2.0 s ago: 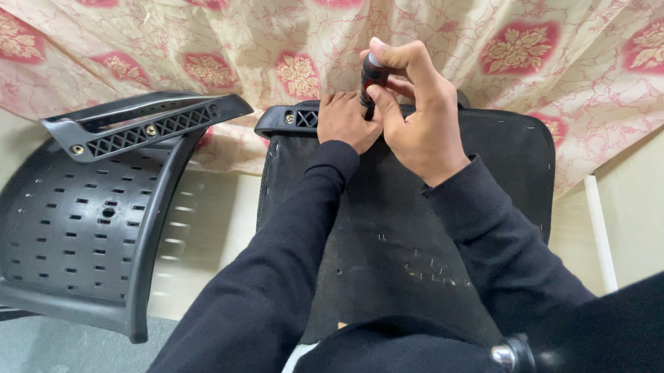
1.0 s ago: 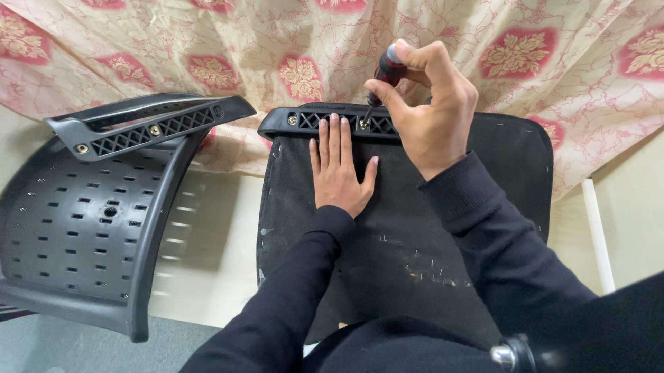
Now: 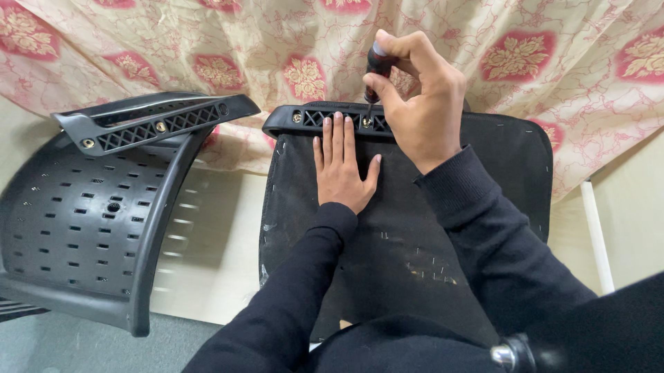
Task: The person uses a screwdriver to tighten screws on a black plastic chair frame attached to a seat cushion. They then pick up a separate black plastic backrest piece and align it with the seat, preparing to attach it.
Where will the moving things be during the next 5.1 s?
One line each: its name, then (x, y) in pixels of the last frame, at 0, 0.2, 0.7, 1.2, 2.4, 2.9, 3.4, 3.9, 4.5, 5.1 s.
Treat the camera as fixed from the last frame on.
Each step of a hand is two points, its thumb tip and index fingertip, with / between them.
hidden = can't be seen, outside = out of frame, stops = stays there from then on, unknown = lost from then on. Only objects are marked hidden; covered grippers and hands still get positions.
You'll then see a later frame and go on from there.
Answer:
red and black screwdriver: (376, 77) (375, 79) (376, 80) (383, 75) (403, 70) (401, 84) (393, 70) (390, 72) (389, 76) (381, 71)
left hand: (377, 156)/(345, 118) (377, 157)/(345, 118) (377, 154)/(345, 115) (380, 145)/(346, 107) (388, 114)/(380, 101) (378, 114)/(376, 105) (384, 111)/(375, 105) (382, 106)/(377, 99) (376, 117)/(370, 106) (376, 119)/(368, 107)
right hand: (368, 73)/(382, 44) (361, 74)/(382, 50) (373, 83)/(392, 47) (370, 83)/(399, 60) (380, 81)/(416, 62) (394, 101)/(390, 29) (370, 81)/(388, 44) (400, 79)/(388, 33) (373, 83)/(392, 50) (355, 74)/(387, 48)

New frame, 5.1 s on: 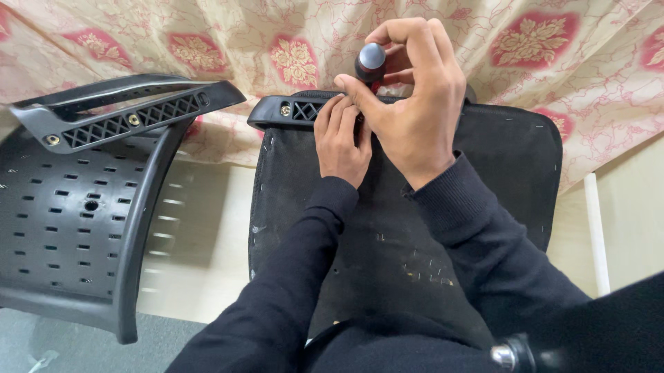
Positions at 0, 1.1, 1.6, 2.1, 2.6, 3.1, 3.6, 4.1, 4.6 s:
red and black screwdriver: (369, 73) (402, 69) (384, 84) (380, 80) (366, 89) (381, 75) (379, 76) (369, 77) (373, 75)
right hand: (341, 75)/(376, 49) (371, 71)/(398, 21) (378, 95)/(369, 59) (355, 86)/(369, 51) (373, 98)/(348, 66) (359, 81)/(378, 40) (376, 75)/(381, 39) (354, 84)/(367, 53) (378, 86)/(377, 38)

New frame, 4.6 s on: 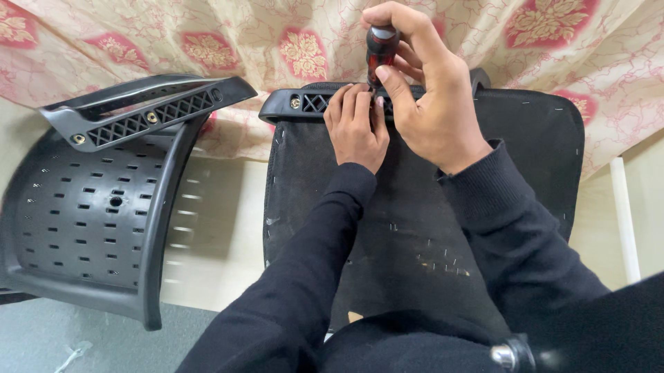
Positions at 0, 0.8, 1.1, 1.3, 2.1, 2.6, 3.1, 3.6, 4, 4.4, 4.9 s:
red and black screwdriver: (379, 60) (374, 55) (384, 61) (393, 56) (401, 52) (397, 47) (375, 52) (360, 63) (373, 59) (372, 58) (383, 46)
left hand: (378, 101)/(371, 93) (379, 108)/(370, 91) (378, 102)/(373, 92) (380, 102)/(374, 91) (381, 100)/(374, 91) (380, 100)/(374, 91) (376, 104)/(367, 88) (386, 109)/(366, 81) (384, 110)/(364, 82) (376, 106)/(364, 86) (378, 108)/(370, 87)
right hand: (384, 72)/(381, 20) (372, 72)/(382, 27) (385, 72)/(395, 39) (386, 60)/(406, 28) (406, 59)/(422, 20) (386, 57)/(414, 16) (370, 62)/(363, 20) (342, 71)/(355, 29) (362, 73)/(355, 22) (364, 72)/(362, 28) (362, 54)/(381, 3)

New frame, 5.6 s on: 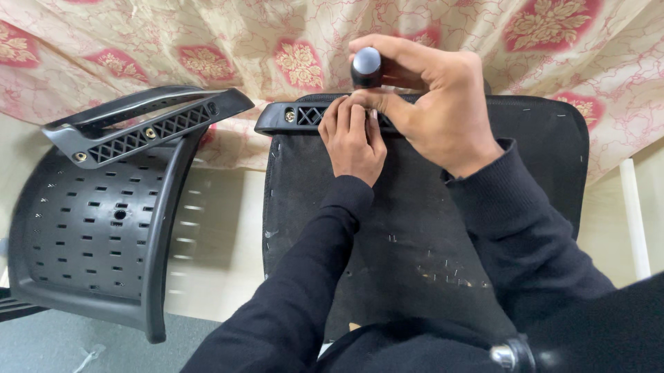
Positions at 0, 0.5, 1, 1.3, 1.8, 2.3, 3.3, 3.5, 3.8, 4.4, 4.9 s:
red and black screwdriver: (366, 76) (357, 78) (358, 89) (359, 89) (362, 81) (358, 87) (386, 73) (383, 77) (370, 84) (351, 85) (400, 69)
right hand: (359, 94)/(357, 41) (341, 88)/(360, 48) (379, 114)/(328, 53) (364, 107)/(343, 71) (372, 94)/(351, 42) (365, 96)/(353, 73) (383, 84)/(397, 24) (391, 87)/(395, 36) (377, 93)/(370, 59) (361, 98)/(350, 63) (398, 76)/(440, 20)

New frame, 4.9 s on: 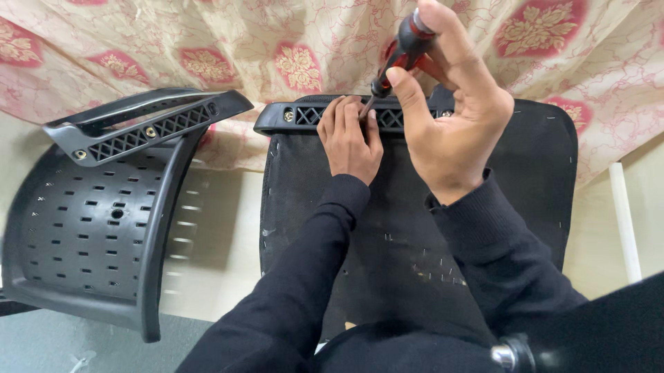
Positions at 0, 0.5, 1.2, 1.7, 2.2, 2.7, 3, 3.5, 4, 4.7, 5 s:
red and black screwdriver: (395, 64) (415, 143) (395, 221) (401, 219) stops
black plastic lattice armrest: (150, 128) (150, 128) (150, 128) (150, 128) (150, 128) (150, 128) (150, 128) (150, 128) (173, 130) (173, 135) (177, 132)
left hand: (372, 115)/(362, 105) (380, 168)/(361, 128) (372, 202)/(354, 168) (375, 203)/(356, 170) (376, 202)/(357, 169) (376, 186)/(359, 167) (373, 180)/(359, 167) (285, 127)/(276, 132) (228, 137)/(190, 110) (223, 141)/(209, 123) (223, 132)/(206, 116)
right hand: (393, 72)/(433, 17) (423, 134)/(450, 87) (401, 202)/(407, 170) (405, 202)/(410, 169) stops

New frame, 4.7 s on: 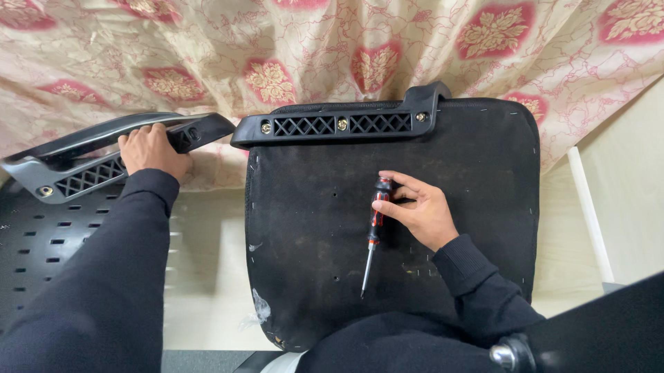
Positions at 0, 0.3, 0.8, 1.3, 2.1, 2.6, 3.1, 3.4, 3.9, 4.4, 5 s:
black plastic lattice armrest: (119, 160) (123, 155) (140, 126) (182, 128) (215, 130) (233, 137) (237, 139) (241, 148) (251, 161) (247, 156) (189, 160)
black perforated plastic backrest: (64, 259) (64, 259) (65, 256) (82, 255) (81, 258) (82, 257) (84, 257) (89, 257) (97, 256) (97, 256) (91, 267)
left hand: (183, 156)/(165, 139) (182, 147)/(161, 132) (175, 114)/(149, 120) (207, 119)/(181, 124) (263, 130)/(229, 134) (288, 151)/(261, 141) (303, 156)/(261, 146) (313, 152)/(269, 153) (335, 147)/(288, 163) (350, 116)/(296, 139) (271, 88)/(217, 143)

